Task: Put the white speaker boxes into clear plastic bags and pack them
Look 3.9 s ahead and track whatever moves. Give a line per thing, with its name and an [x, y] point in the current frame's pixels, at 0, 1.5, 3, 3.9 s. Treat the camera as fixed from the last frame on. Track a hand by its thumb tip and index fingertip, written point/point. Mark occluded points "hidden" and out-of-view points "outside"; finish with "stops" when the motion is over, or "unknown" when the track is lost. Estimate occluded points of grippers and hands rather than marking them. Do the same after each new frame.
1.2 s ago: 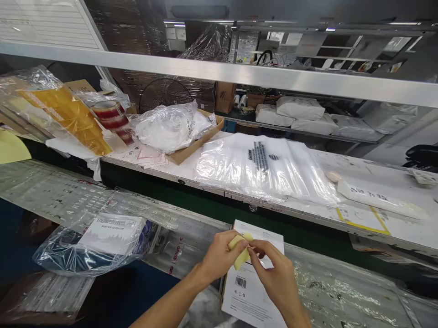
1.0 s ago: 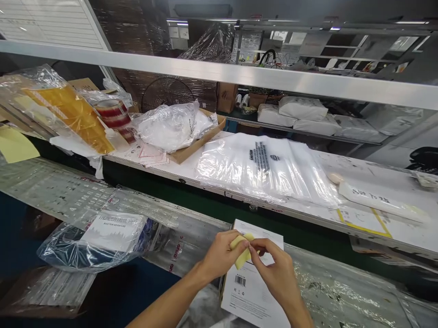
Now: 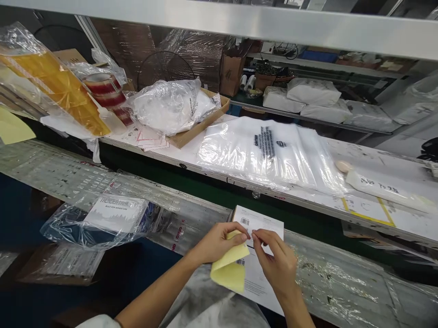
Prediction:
yellow sticker backing sheet: [231, 266] [214, 255] [232, 259] [222, 271]
left hand: [247, 236]/[248, 239] [217, 240]/[220, 241] [234, 242]/[234, 237] [226, 246]/[223, 242]
right hand: [255, 237]/[251, 234] [255, 230]/[253, 234] [244, 250]/[241, 249] [236, 258]/[232, 258]

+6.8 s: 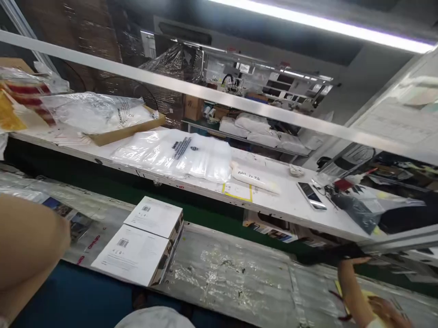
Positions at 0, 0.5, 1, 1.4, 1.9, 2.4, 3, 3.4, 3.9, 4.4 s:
clear plastic bag: hidden hidden [168, 146] [160, 142] [148, 146] [75, 202] [156, 294] outside outside [108, 283]

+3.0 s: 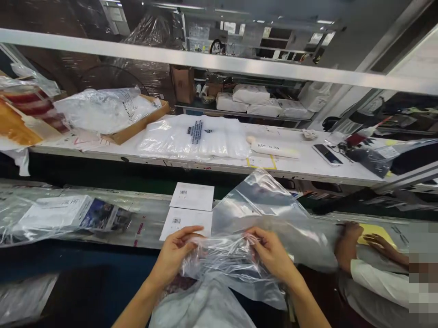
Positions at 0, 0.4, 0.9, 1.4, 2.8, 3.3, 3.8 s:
white speaker box: [186, 225] [186, 225] [186, 225] [191, 232] hidden hidden [152, 274]
clear plastic bag: [243, 241] [220, 297] [188, 281] [185, 249] hidden hidden [148, 278]
left hand: [200, 238]/[201, 235] [197, 292]/[199, 282] [163, 272]/[167, 283] [166, 213]/[167, 213] unknown
right hand: [246, 235]/[243, 246] [228, 238]/[231, 252] [221, 224]/[221, 234] [214, 218]/[215, 229] unknown

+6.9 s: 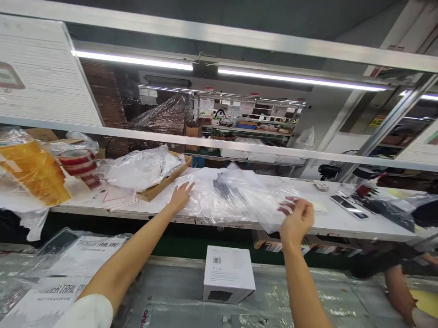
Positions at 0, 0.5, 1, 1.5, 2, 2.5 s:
clear plastic bag: [250, 196] [311, 309] outside outside outside outside
left hand: [188, 195]/[195, 183] [187, 191]/[185, 179] outside/[284, 290] outside [272, 316]/[262, 313] [252, 313]/outside
right hand: [300, 196]/[293, 202] [289, 288]/[283, 305] unknown

